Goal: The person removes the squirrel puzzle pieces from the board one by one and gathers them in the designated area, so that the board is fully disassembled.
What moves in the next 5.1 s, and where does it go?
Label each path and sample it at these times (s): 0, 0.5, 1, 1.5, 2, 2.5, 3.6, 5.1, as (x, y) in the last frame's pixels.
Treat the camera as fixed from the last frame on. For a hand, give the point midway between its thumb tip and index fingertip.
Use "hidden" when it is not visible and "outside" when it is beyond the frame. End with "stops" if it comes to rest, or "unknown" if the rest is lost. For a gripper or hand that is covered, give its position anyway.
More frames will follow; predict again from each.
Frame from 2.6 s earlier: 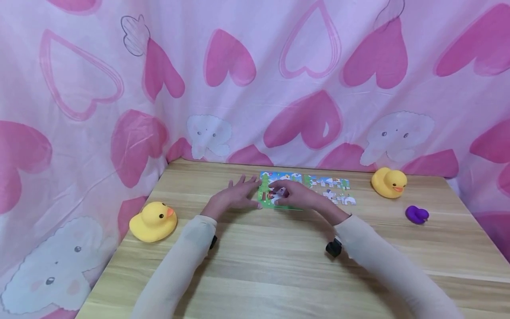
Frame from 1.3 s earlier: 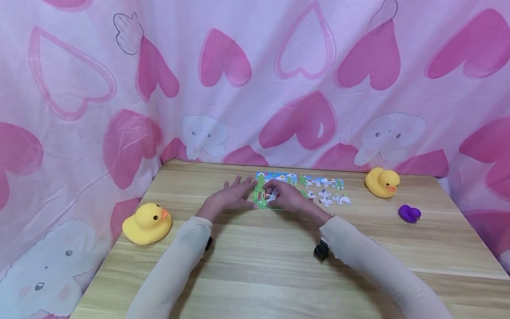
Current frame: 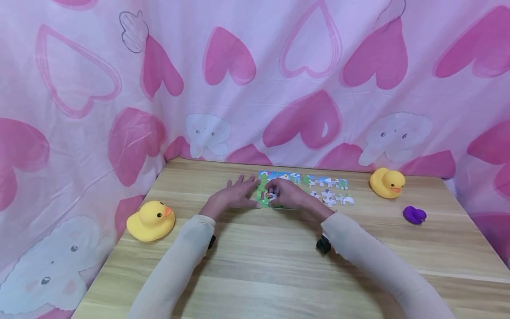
puzzle piece with brown basket and grass: (267, 197) (268, 195) (296, 199) (312, 212) (312, 213) stops
right hand: (268, 197) (268, 197) (298, 199) (315, 213) (314, 216) (307, 207) (280, 197) (278, 202)

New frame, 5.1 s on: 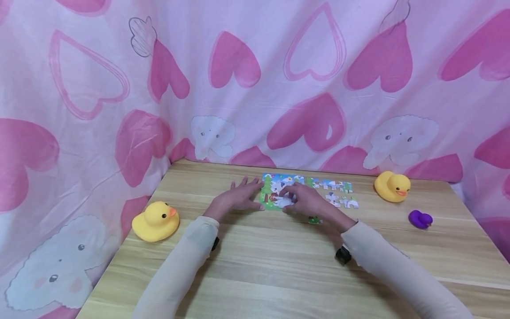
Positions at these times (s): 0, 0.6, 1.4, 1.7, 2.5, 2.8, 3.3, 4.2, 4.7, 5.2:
puzzle piece with white squirrel body: (284, 200) (298, 202) (335, 217) stops
puzzle piece with squirrel tail and grass: (297, 202) (297, 202) (297, 202) (297, 202) (297, 202) (297, 202) (297, 202) (298, 199) (308, 197) (350, 203)
right hand: (282, 204) (297, 205) (334, 219) (334, 221) (306, 206) (297, 203) (297, 202) (296, 202) (309, 197) (347, 204)

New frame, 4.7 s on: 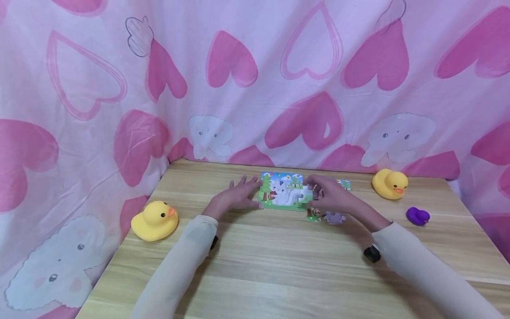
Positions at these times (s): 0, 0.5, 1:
puzzle piece with squirrel tail and grass: (306, 196) (348, 201) hidden
right hand: (307, 196) (344, 202) unknown

